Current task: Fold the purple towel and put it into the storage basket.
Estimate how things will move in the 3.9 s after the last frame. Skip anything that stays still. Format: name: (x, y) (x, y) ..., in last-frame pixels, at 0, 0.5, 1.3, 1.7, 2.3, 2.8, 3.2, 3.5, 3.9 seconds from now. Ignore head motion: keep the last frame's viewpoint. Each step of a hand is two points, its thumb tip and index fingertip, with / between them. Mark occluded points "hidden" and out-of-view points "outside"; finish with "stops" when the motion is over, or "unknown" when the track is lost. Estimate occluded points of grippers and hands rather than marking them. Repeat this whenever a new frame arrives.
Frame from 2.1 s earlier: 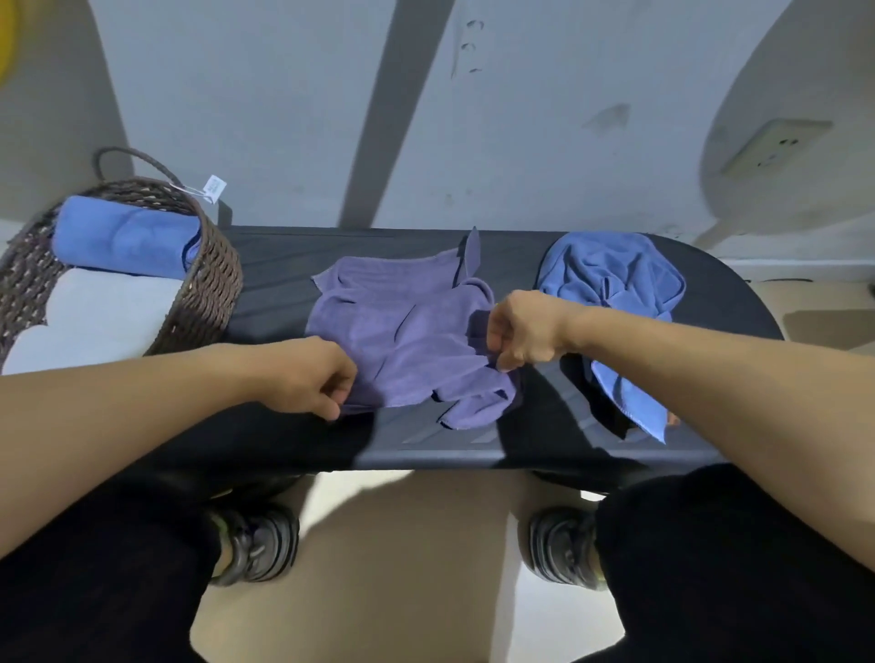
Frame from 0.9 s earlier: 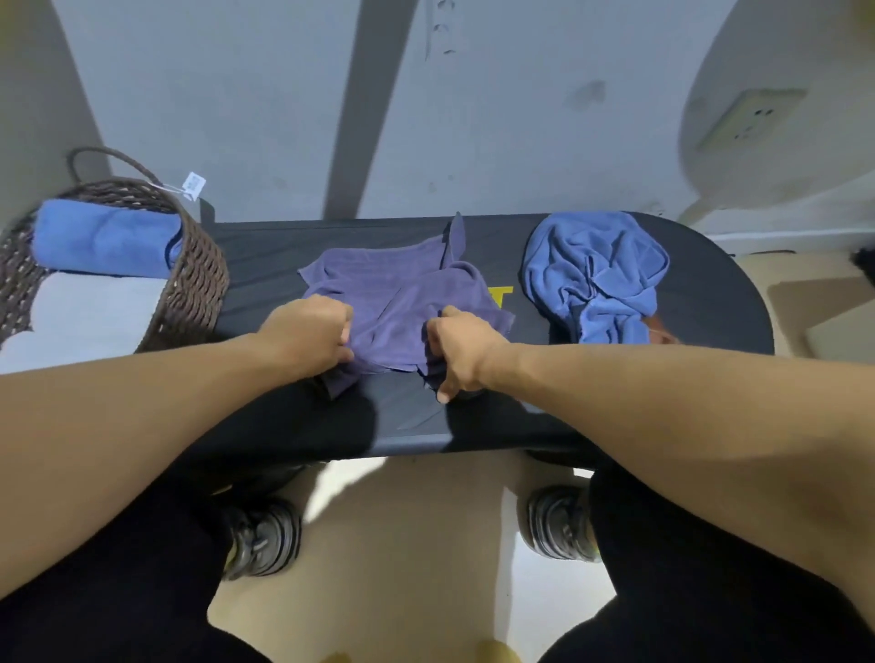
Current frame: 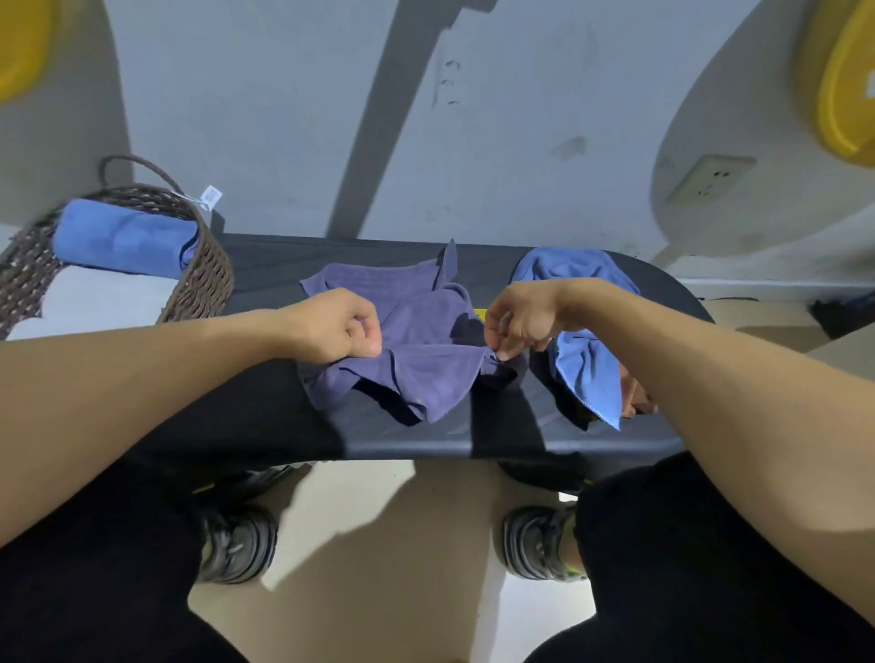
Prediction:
purple towel: (410, 335) (386, 336) (367, 343) (379, 343) (382, 354) (376, 379) (370, 364) (375, 361) (380, 367)
left hand: (374, 350)/(369, 350) (369, 312)/(377, 311) (276, 325)/(273, 343) (308, 413)/(266, 420) (278, 462)/(248, 457) (280, 457)/(259, 462) (289, 446)/(263, 447) (285, 432)/(271, 436) (273, 436)/(243, 439)
right hand: (504, 356)/(496, 351) (389, 364)/(400, 338) (389, 299)/(413, 301) (451, 397)/(457, 368) (490, 334)/(490, 330) (383, 354)/(388, 336) (325, 307)/(340, 313) (338, 295)/(345, 294) (316, 287)/(324, 275)

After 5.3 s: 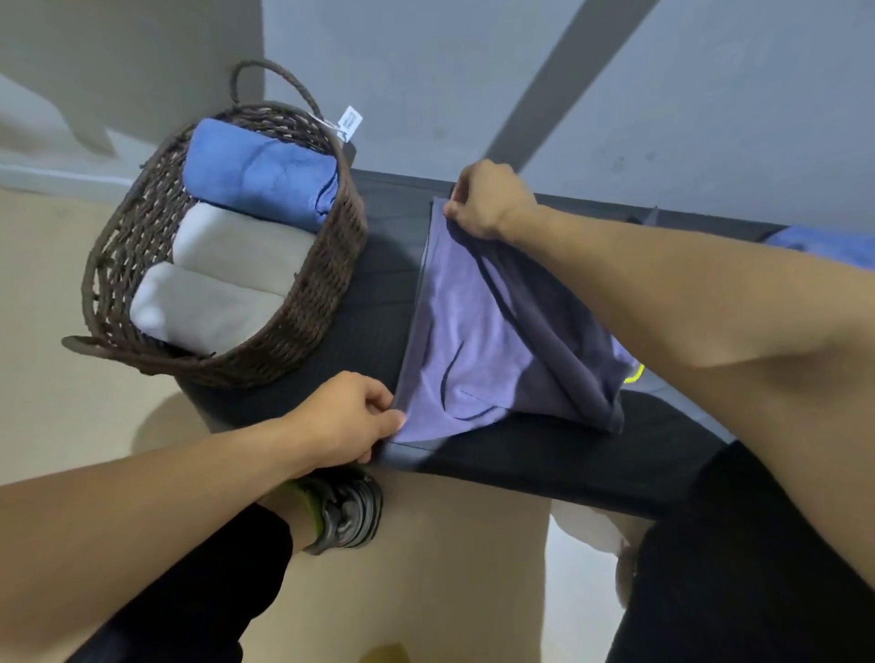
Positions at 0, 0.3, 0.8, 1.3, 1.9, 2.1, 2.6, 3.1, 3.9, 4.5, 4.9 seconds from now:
purple towel: (506, 335) (503, 337) (503, 341) (466, 348) (471, 351) (485, 338) (502, 329) (507, 350) (498, 327) (508, 332) (536, 384)
left hand: (400, 411)/(390, 427) (381, 430)/(361, 436) (383, 455)/(364, 451) (339, 442)/(301, 445) (500, 330)/(503, 308) (505, 254)/(506, 230) (486, 273)/(489, 232) (601, 335)/(633, 286) (436, 233)/(435, 244) (511, 193)/(507, 200) (591, 239)/(594, 240)
right hand: (446, 205)/(454, 210) (443, 225)/(469, 217) (445, 229)/(469, 229) (414, 220)/(431, 207) (582, 276)/(641, 238) (604, 288)/(644, 289) (659, 237)/(669, 263) (629, 384)/(633, 381) (584, 372)/(564, 308) (666, 314)/(689, 334) (700, 457)/(715, 490)

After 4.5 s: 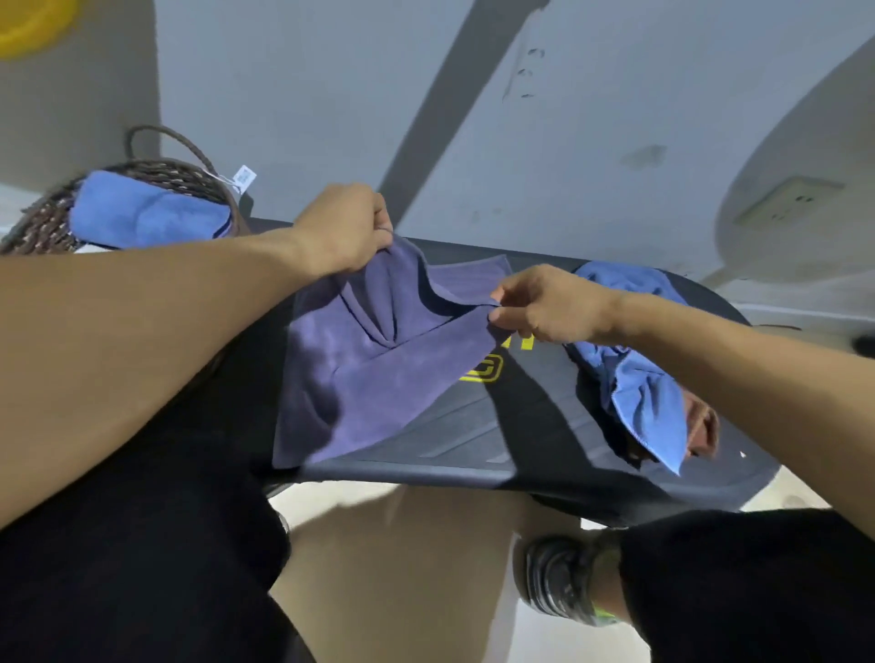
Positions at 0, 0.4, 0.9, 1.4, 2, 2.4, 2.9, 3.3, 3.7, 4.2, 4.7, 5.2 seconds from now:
purple towel: (383, 342) (407, 381) (412, 378) (449, 387) (436, 389) (437, 385) (434, 383) (436, 385) (441, 373) (430, 323) (424, 357) (414, 350)
left hand: (379, 233)/(377, 239) (439, 266)/(441, 267) (453, 260)/(456, 269) (509, 275)/(510, 270) (461, 299)/(457, 286) (395, 276)/(396, 283) (397, 274)/(389, 271) (378, 300)/(354, 284) (387, 295)/(342, 263) (343, 217)/(301, 224) (298, 238)/(273, 208) (247, 228)/(258, 244)
right hand: (494, 318)/(507, 329) (528, 422)/(537, 443) (522, 438)/(523, 447) (549, 447)/(563, 470) (548, 331)/(553, 327) (526, 288)/(525, 288) (514, 275)/(523, 274) (506, 296)/(522, 294) (524, 283)/(544, 269) (598, 258)/(604, 262) (603, 333)/(623, 324) (621, 302)/(600, 295)

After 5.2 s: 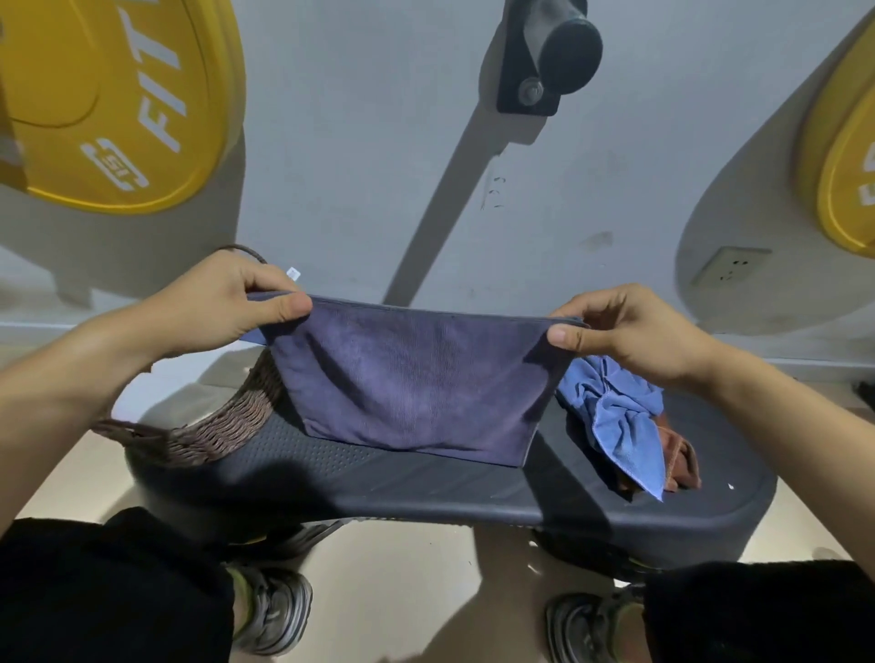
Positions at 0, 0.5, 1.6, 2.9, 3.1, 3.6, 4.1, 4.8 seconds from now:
purple towel: (414, 379) (422, 429) (444, 430) (447, 418) (446, 413) (447, 407) (441, 428) (441, 409)
left hand: (307, 303)/(311, 315) (329, 341)/(334, 356) (369, 334)/(370, 343) (430, 532)/(439, 492) (437, 535)/(439, 491) (404, 500)/(399, 472) (370, 482)/(353, 465) (359, 376)/(365, 383)
right hand: (553, 337)/(542, 335) (560, 355)/(563, 368) (534, 344)/(535, 338) (490, 557)/(479, 482) (484, 501)/(477, 479) (480, 459)/(495, 459) (545, 497)/(555, 499) (529, 377)/(535, 388)

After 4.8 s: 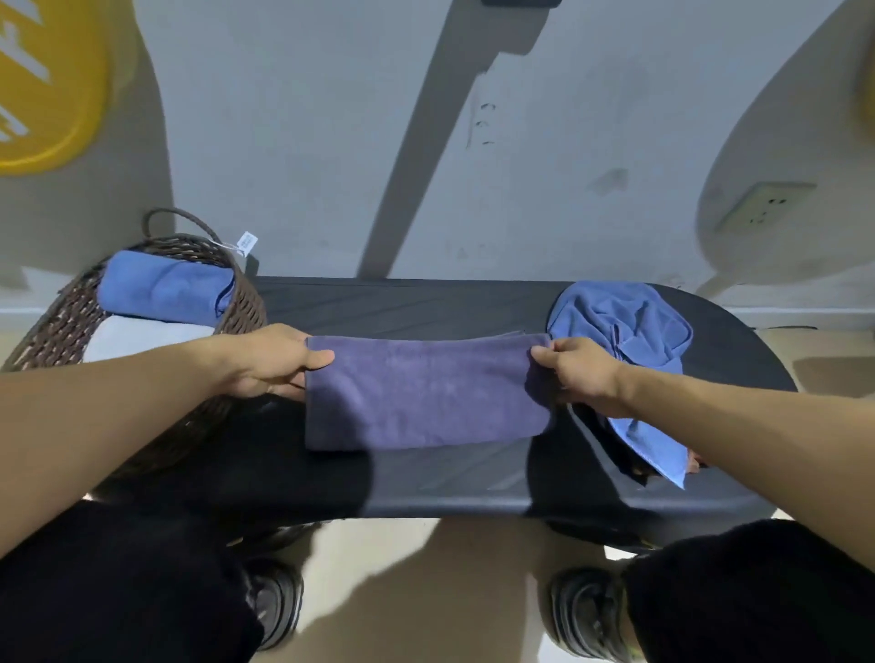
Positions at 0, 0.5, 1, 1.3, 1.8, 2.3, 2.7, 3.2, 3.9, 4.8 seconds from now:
purple towel: (428, 392) (426, 399) (432, 428) (432, 427) (433, 423) (438, 424) (460, 435) (426, 440) (370, 420) (363, 424)
left hand: (330, 359)/(339, 367) (321, 395)/(332, 411) (343, 391)/(338, 394) (339, 379)/(336, 378) (343, 376)/(341, 366) (405, 377)/(410, 364) (434, 479)/(446, 431) (473, 425)/(468, 409) (335, 425)/(345, 418) (340, 445)/(320, 433)
right hand: (529, 351)/(536, 364) (527, 388)/(520, 394) (539, 424)/(545, 429) (543, 392)/(542, 398) (541, 387)/(560, 409) (538, 417)/(566, 431) (524, 455)/(547, 446) (493, 421)/(492, 384) (399, 436)/(388, 408) (386, 454)/(373, 417)

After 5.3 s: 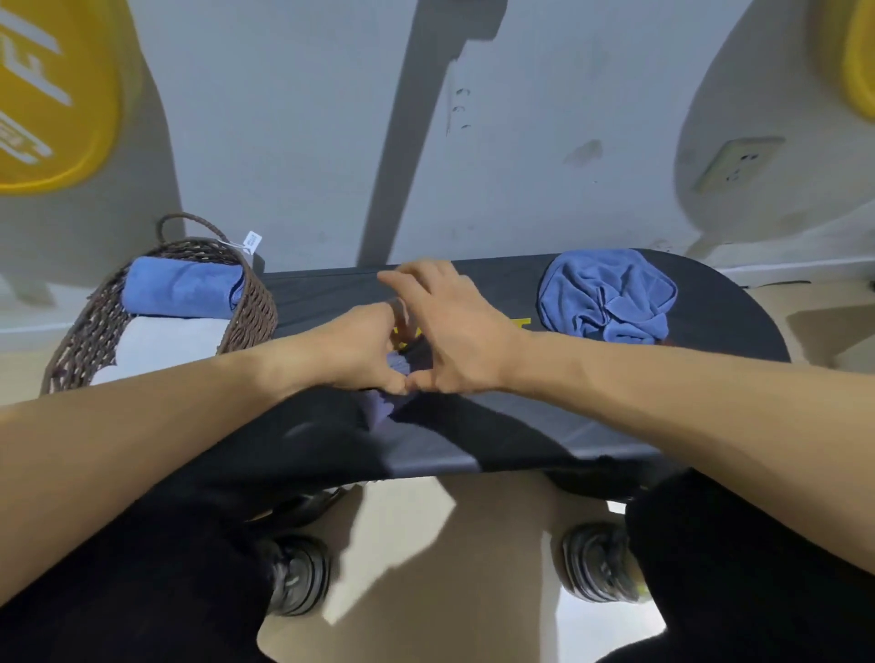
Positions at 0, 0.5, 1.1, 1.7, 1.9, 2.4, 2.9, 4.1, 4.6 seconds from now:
purple towel: (387, 392) (471, 422) (480, 410) (481, 398) (479, 391) (494, 403) (493, 400) (346, 341) (154, 310)
left hand: (410, 388)/(400, 346) (454, 420)/(431, 400) (448, 421)/(452, 404) (446, 422)/(448, 418) (446, 409)/(436, 407) (456, 391)/(433, 399) (466, 379)/(441, 377) (321, 268)/(327, 287) (95, 289)/(90, 302)
right hand: (405, 379)/(386, 277) (484, 405)/(491, 400) (508, 414)/(502, 399) (525, 467)/(494, 413) (519, 413)/(514, 407) (519, 389)/(537, 398) (519, 383)/(547, 380) (361, 334)/(384, 355) (189, 298)/(210, 282)

